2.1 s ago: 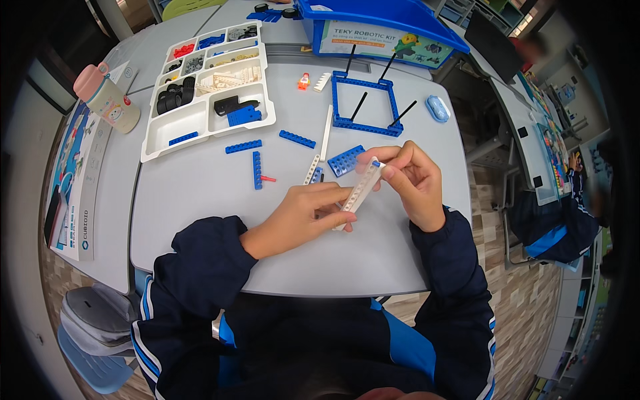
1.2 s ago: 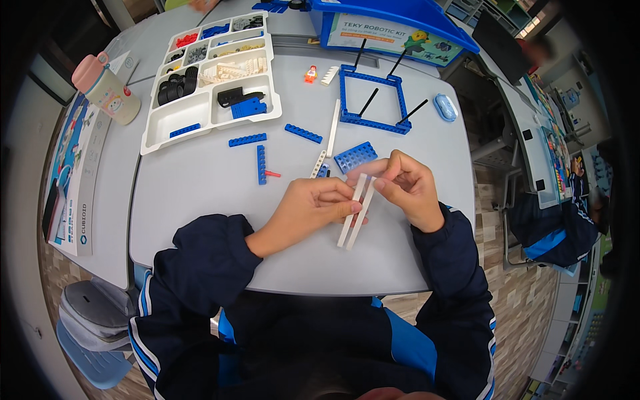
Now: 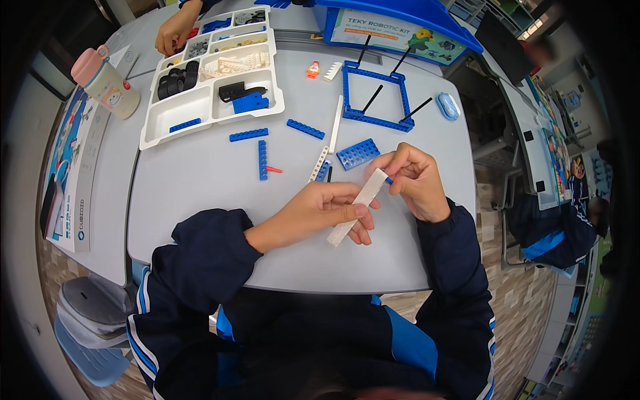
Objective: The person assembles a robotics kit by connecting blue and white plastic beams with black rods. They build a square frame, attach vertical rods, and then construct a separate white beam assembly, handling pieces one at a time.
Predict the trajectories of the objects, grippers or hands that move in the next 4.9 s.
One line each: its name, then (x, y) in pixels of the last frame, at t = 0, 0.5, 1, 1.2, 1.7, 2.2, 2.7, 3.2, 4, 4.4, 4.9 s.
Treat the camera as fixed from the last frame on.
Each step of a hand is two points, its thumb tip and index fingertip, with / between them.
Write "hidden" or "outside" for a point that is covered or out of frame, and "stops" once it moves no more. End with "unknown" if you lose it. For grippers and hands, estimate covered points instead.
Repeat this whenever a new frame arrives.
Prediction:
white beam: (355, 205) (354, 204) (363, 188) (362, 180) (313, 147) (314, 152) (327, 162) (328, 162) (327, 162) (331, 163) (318, 127)
white beam: (360, 209) (360, 207) (367, 191) (366, 183) (319, 147) (320, 153) (334, 161) (334, 161) (334, 161) (338, 161) (322, 123)
white beam: (336, 124) (336, 124) (336, 124) (336, 124) (336, 124) (336, 112) (347, 116) (347, 154) (338, 160) (341, 161) (321, 121)
small blue connector pin: (388, 181) (384, 172) (394, 167) (394, 164) (325, 104) (333, 116) (332, 116) (330, 119) (329, 118) hidden hidden
left hand: (366, 208)/(378, 208) (365, 208)/(374, 208) (364, 205)/(361, 225) (354, 176)/(361, 206) (309, 117)/(324, 123) (316, 128)/(320, 129) (320, 137)/(322, 129) (317, 132)/(322, 131) (318, 134)/(327, 124) (320, 134)/(327, 128) (310, 123)/(314, 110)
right hand: (389, 181)/(391, 174) (390, 172)/(368, 161) (395, 166)/(377, 154) (388, 165)/(372, 147) (367, 169)/(361, 146) (353, 144)/(337, 130) (350, 123)/(343, 113) (347, 138)/(346, 137) (339, 144)/(341, 145) (338, 145)/(339, 145) (329, 155)/(328, 136)

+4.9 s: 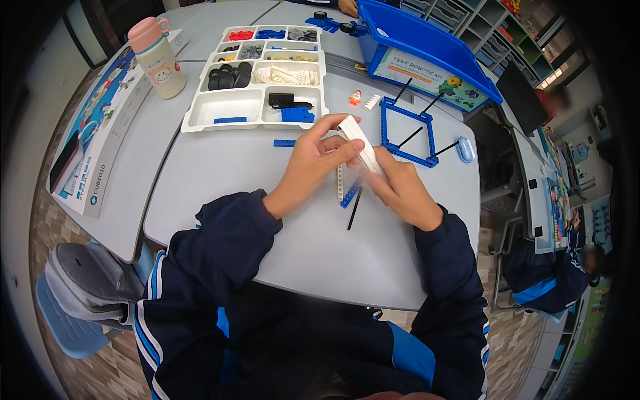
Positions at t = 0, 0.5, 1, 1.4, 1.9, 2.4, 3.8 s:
white beam: (359, 149) (365, 143) (370, 153) (368, 171) (355, 174) (200, 74) (188, 77)
white beam: (363, 146) (366, 138) (370, 149) (370, 173) (359, 176) (202, 71) (191, 76)
white beam: (367, 144) (368, 133) (370, 145) (373, 176) (361, 179) (205, 68) (193, 74)
left hand: (357, 144)/(358, 133) (354, 140)/(352, 124) (364, 154)/(370, 157) (370, 176)/(374, 174) (371, 169)/(377, 165) (189, 58)/(202, 51) (176, 66)/(187, 58)
right hand: (363, 175)/(364, 159) (387, 161)/(387, 140) (395, 153)/(390, 137) (388, 161)/(384, 157) (382, 147)/(377, 140) (317, 18)/(307, 23) unknown

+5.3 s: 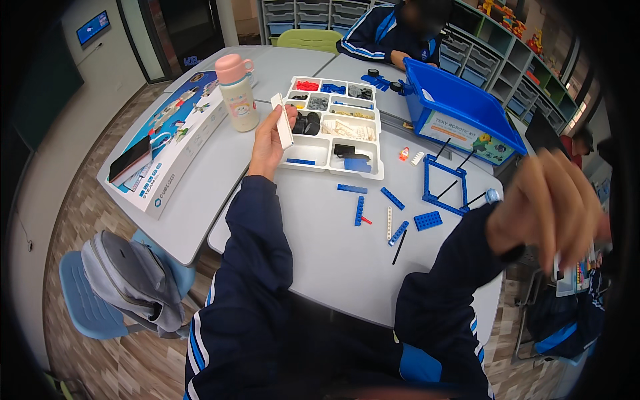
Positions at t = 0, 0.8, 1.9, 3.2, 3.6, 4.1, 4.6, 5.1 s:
white beam: (280, 122) (293, 124) (391, 217) (393, 230) (394, 231) (394, 229) (384, 211) (380, 201)
white beam: (283, 121) (296, 123) (394, 218) (396, 232) (397, 232) (397, 230) (387, 211) (384, 200)
white beam: (286, 120) (299, 122) (397, 221) (399, 234) (401, 233) (401, 231) (391, 211) (388, 199)
small tan axle pin: hidden hidden (424, 207) (413, 217) (413, 219) (413, 218) (417, 225) hidden
left hand: (278, 107)/(287, 105) (291, 109)/(301, 111) (408, 202)/(412, 206) (411, 217)/(416, 221) (411, 214)/(414, 219) (410, 211)/(413, 216) (394, 190)/(390, 192) (386, 175)/(382, 177)
right hand: (610, 221)/(574, 254) (351, 110)/(354, 106) (428, 213)/(426, 209) (419, 221)/(419, 214) (416, 225)/(415, 216) (417, 222)/(417, 218) (425, 222)/(421, 219) (392, 241)/(404, 229)

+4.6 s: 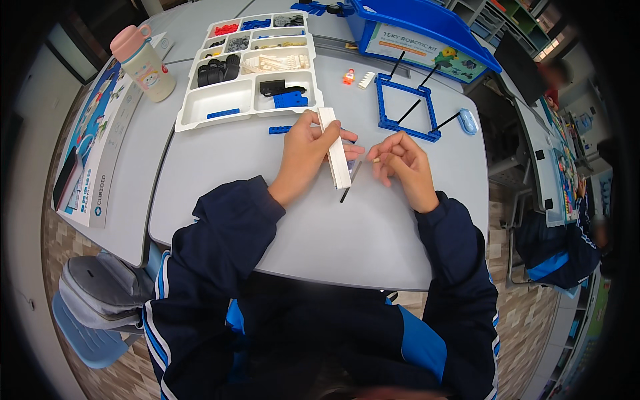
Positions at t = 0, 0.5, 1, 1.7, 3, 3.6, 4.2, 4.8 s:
white beam: (331, 149) (322, 138) (328, 139) (336, 152) (354, 152) (355, 149) (355, 148) (350, 161)
white beam: (335, 148) (327, 136) (330, 138) (338, 152) (362, 150) (365, 146) (365, 145) (355, 160)
white beam: (340, 147) (332, 134) (333, 137) (340, 151) (368, 149) (371, 145) (371, 144) (361, 161)
left hand: (338, 121)/(335, 124) (322, 105)/(319, 109) (304, 95)/(334, 115) (317, 104)/(343, 133) (357, 134)/(350, 152) (354, 131)/(351, 146) (354, 130)/(357, 142) (359, 137)/(368, 137)
right hand: (386, 155)/(380, 152) (348, 184)/(360, 167) (350, 188)/(347, 181) (349, 198)/(331, 201) (368, 163)/(358, 172) (371, 158)/(363, 167) (372, 157)/(361, 164) (358, 182)/(361, 187)

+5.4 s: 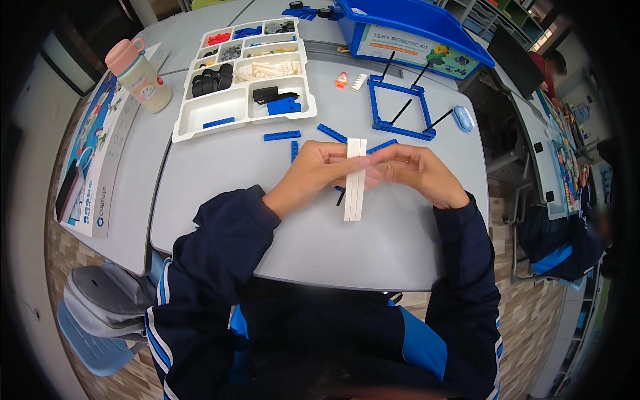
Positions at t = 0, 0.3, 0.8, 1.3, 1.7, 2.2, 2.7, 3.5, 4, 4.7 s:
white beam: (350, 179) (350, 179) (353, 188) (352, 194) (350, 196) (345, 196) (340, 197) (342, 185) (356, 162) (346, 174)
white beam: (356, 179) (355, 179) (358, 189) (357, 195) (355, 198) (347, 200) (342, 200) (344, 188) (360, 164) (351, 177)
white beam: (361, 179) (361, 179) (364, 190) (362, 196) (360, 200) (350, 204) (344, 204) (346, 192) (363, 167) (355, 179)
small tan axle pin: (389, 166) (393, 147) (380, 155) (383, 166) (385, 177) (387, 191) (381, 187) (377, 188) (383, 162) (377, 150)
left hand: (367, 159)/(373, 161) (366, 159)/(373, 161) (370, 172)/(377, 171) (371, 182)/(375, 183) (371, 186)/(374, 189) (374, 189)/(373, 207) (371, 188)/(369, 206) (369, 178)/(370, 189) (367, 166)/(374, 163) (361, 160)/(367, 151)
right hand: (386, 171)/(374, 160) (387, 154)/(383, 138) (385, 158)/(382, 154) (381, 169)/(383, 166) (380, 175)/(380, 159) (384, 206)/(369, 167) (376, 191)/(367, 167) (371, 197)/(369, 167) (378, 169)/(377, 152) (382, 155)/(376, 150)

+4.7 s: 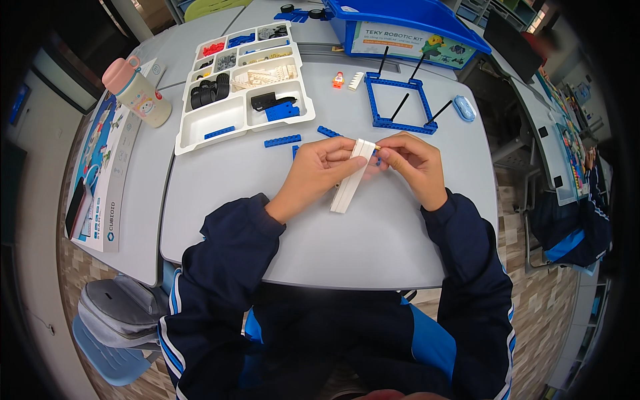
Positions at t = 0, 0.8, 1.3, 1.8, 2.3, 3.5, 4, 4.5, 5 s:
white beam: (348, 175) (350, 175) (375, 160) (375, 151) (368, 146) (357, 134) (355, 135) (353, 139) (354, 160)
white beam: (353, 177) (356, 177) (381, 160) (384, 154) (391, 165) (374, 132) (371, 133) (398, 122) (371, 141)
white beam: (358, 179) (361, 180) (386, 160) (390, 155) (397, 167) (381, 133) (377, 133) (404, 123) (377, 140)
small tan axle pin: (378, 148) (385, 154) (393, 121) (410, 119) (426, 145) (389, 92) hidden hidden hidden
left hand: (362, 159)/(368, 150) (363, 158)/(362, 156) (376, 180)/(369, 187) (374, 166)/(371, 179) (368, 164)/(366, 173) (367, 164)/(360, 160) (365, 164)/(357, 161) (351, 155)/(338, 162) (358, 157)/(346, 152)
right hand: (383, 153)/(377, 148) (363, 175)/(361, 170) (383, 146)/(380, 155) (390, 141)/(386, 149) (385, 166)/(385, 157) (371, 161)/(369, 165) (371, 159)/(366, 168) (394, 145)/(385, 154) (370, 166)/(369, 169)

